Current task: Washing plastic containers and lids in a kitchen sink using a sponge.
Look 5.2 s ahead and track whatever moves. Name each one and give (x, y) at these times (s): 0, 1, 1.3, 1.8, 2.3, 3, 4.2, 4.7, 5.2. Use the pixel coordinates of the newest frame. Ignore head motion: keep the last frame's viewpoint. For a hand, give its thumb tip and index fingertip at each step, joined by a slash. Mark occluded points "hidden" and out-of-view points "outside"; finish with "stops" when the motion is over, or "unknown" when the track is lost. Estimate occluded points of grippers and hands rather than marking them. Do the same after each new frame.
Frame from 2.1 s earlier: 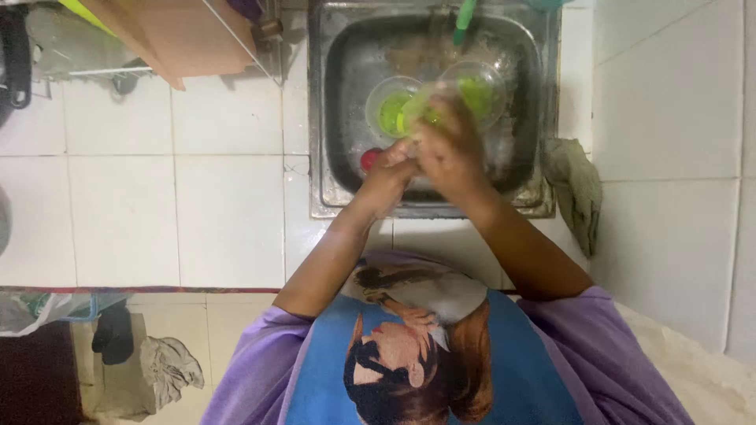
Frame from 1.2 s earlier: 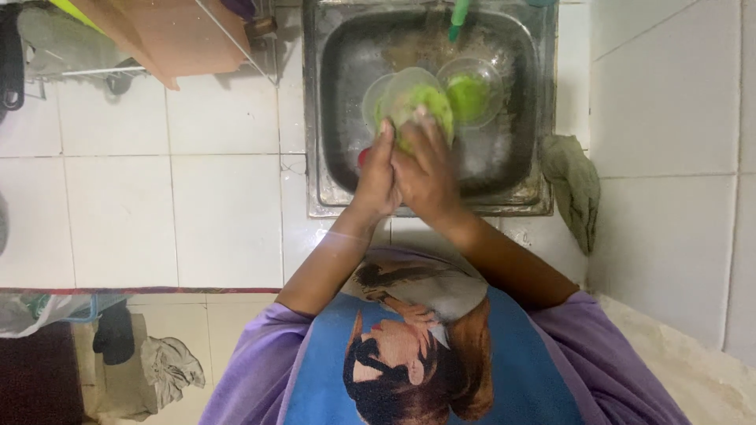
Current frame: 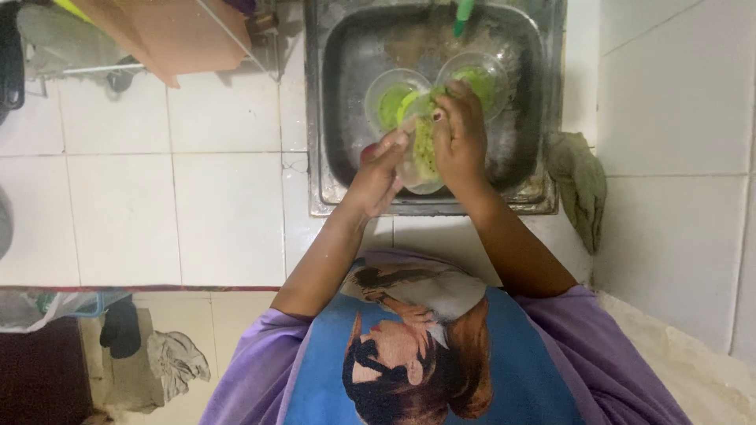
green mesh sponge: (432, 124) (480, 107) (468, 114) (495, 110) outside (539, 8) (394, 138) (406, 138) (397, 119)
clear plastic lid with green center: (422, 144) (471, 87) (476, 88) (472, 102) (470, 94) stops
clear plastic lid with green center: (397, 103) (397, 103) (405, 99) (402, 77) (391, 43) (377, 68) (351, 158) (369, 158) (365, 160)
left hand: (401, 136)/(417, 126) (365, 116)/(364, 113) (378, 118)/(367, 118) (376, 108)/(366, 109) (365, 115)/(354, 116) (349, 105)/(370, 97) (363, 116)/(383, 95) (378, 119)/(392, 101) (369, 118)/(390, 105)
right hand: (439, 118)/(438, 100) (467, 116)/(477, 104) (455, 132)/(475, 109) (487, 115)/(494, 95) outside (546, 10)/outside (395, 136)/(387, 119) (404, 135)/(402, 122) (392, 129)/(393, 107)

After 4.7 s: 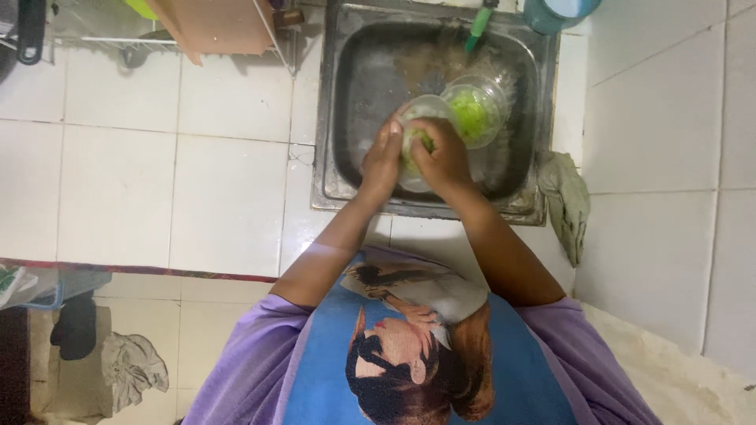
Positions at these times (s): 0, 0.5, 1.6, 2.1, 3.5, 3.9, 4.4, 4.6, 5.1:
green mesh sponge: (415, 145) (412, 124) (438, 124) (417, 93) (419, 151) (433, 144) (472, 152) (474, 134) (427, 136)
clear plastic lid with green center: (424, 139) (419, 140) (415, 130) (420, 138) (424, 123) (427, 117) (425, 126) (405, 116) (422, 132)
left hand: (395, 123)/(405, 109) (387, 121)/(403, 113) (388, 118)/(396, 97) (398, 127)/(402, 102) (402, 129)/(402, 102) (397, 131)/(396, 103) (388, 118)/(411, 116) (376, 118)/(392, 109) (407, 151)/(423, 137)
right hand: (413, 142)/(411, 130) (406, 134)/(410, 112) (431, 144)/(433, 132) (409, 116)/(415, 103) (420, 149)/(426, 137) (416, 146)/(431, 125) (468, 122)/(459, 129) (485, 123)/(486, 113) (422, 133)/(427, 113)

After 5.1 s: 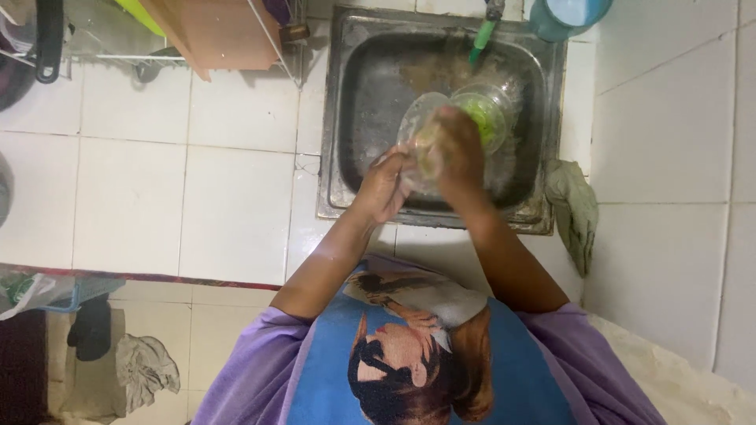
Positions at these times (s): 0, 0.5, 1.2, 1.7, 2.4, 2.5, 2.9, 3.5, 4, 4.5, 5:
green mesh sponge: (430, 144) (440, 156) (432, 172) (449, 165) (433, 194) (430, 181) (447, 178) (441, 186) (451, 178) (457, 172) (452, 177)
clear plastic lid with green center: (425, 139) (435, 152) (431, 158) (440, 165) (432, 180) (424, 187) (436, 182) (435, 182) (436, 185) (433, 178) (430, 184)
left hand: (411, 158)/(426, 144) (421, 183)/(439, 156) (422, 182)/(434, 175) (422, 190)/(436, 173) (425, 196)/(440, 176) (426, 192)/(434, 192) (421, 200)/(440, 185) (423, 202)/(441, 188) (421, 201)/(435, 190) (418, 191)/(429, 182) (412, 196)/(426, 184)
right hand: (425, 140)/(430, 121) (446, 132)/(436, 116) (431, 142)/(423, 128) (458, 129)/(448, 124) (435, 154)/(435, 154) (424, 164)/(427, 163) (453, 147)/(452, 146) (441, 153)/(441, 149) (455, 146)/(450, 147) (466, 141)/(459, 137) (459, 152)/(455, 143)

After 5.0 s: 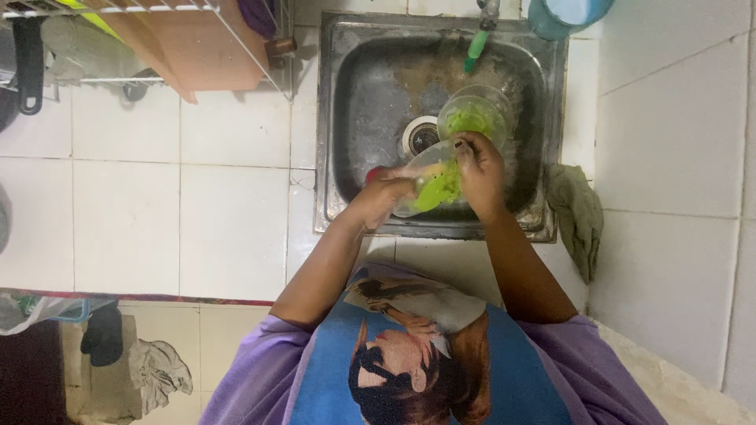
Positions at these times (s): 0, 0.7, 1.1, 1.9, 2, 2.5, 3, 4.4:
green mesh sponge: (454, 172) (474, 151) (446, 162) (453, 144) (435, 170) (456, 155) (449, 198) (480, 181)
clear plastic lid with green center: (431, 179) (440, 177) (427, 172) (430, 166) (426, 170) (440, 168) (451, 165) (435, 147)
left hand: (413, 193)/(427, 180) (418, 192)/(428, 185) (417, 184)/(427, 169) (419, 180)/(431, 163) (420, 184)/(433, 168) (422, 191)/(438, 174) (442, 199)/(457, 172) (432, 181)/(446, 170)
right hand: (461, 147)/(456, 137) (493, 129)/(487, 127) (440, 149)/(439, 141) (452, 141)/(463, 130) (441, 151)/(446, 148) (467, 134)/(467, 135) (464, 146)/(452, 147) (499, 145)/(487, 145)

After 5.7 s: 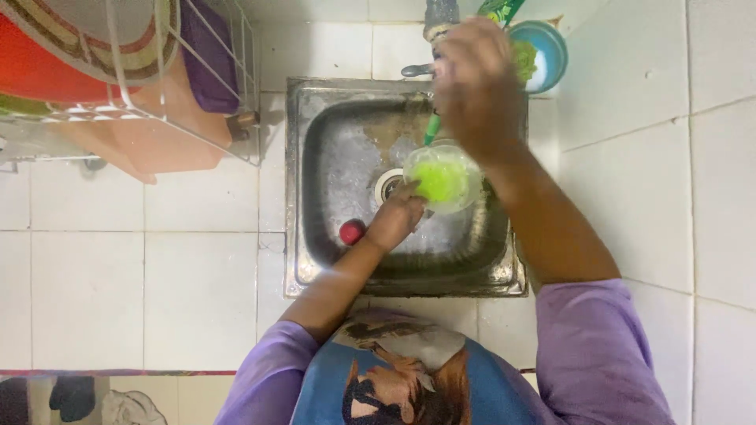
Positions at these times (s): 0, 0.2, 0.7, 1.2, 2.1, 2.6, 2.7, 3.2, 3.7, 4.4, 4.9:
clear plastic lid with green center: (438, 178) (432, 172) (430, 171) (430, 171) (425, 181) (436, 158) (437, 155) (406, 150) (419, 159) (392, 159) (419, 164)
metal faucet handle: (419, 70) (420, 76) (420, 89) (422, 84) (441, 79) stops
left hand: (421, 211)/(424, 202) (421, 208)/(422, 199) (417, 209)/(415, 200) (416, 208)/(414, 200) (408, 222)/(408, 211) (410, 182)/(411, 175) (413, 185)/(415, 173) (379, 171)/(374, 155) (409, 184)/(414, 193) (385, 192)/(380, 179) (395, 203)/(381, 153)
right hand: (442, 62)/(441, 48) (407, 78)/(404, 64) (420, 88)/(415, 90) (420, 88)/(411, 81) (463, 173)/(457, 171) (462, 171)/(464, 166) (458, 169)/(460, 164) (429, 165)/(436, 149) (450, 171)/(456, 155) (429, 116)/(418, 137) (453, 147)/(447, 137)

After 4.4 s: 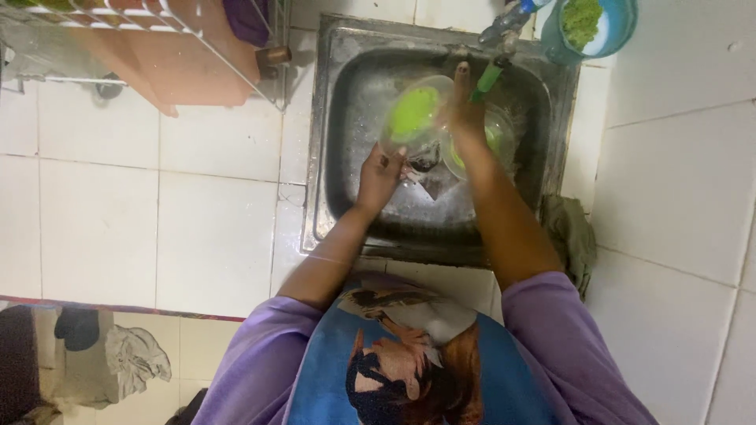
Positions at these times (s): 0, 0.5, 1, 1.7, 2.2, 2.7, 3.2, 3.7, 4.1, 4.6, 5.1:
clear plastic lid with green center: (416, 114) (445, 122) (442, 108) (453, 115) (452, 115) (459, 89) (469, 102) (445, 115) (426, 113) (437, 115) (529, 105)
left hand: (404, 151)/(400, 136) (415, 163)/(406, 105) (460, 114)/(445, 74) (457, 78)/(449, 53) (438, 74)/(436, 61) (461, 131)/(397, 99) (492, 123)/(458, 68) (414, 83)/(423, 96) (373, 112)/(396, 121) (401, 107)/(411, 105) (498, 82)/(476, 71)
right hand: (464, 69)/(446, 93) (485, 108)/(480, 96) (470, 120)/(461, 107) (480, 130)/(478, 110) (488, 132)/(489, 111) (495, 116)/(498, 101) (497, 125)/(501, 112) (488, 110)/(485, 94) (460, 55)/(461, 81) (467, 110)/(469, 93) (550, 129)/(553, 116)

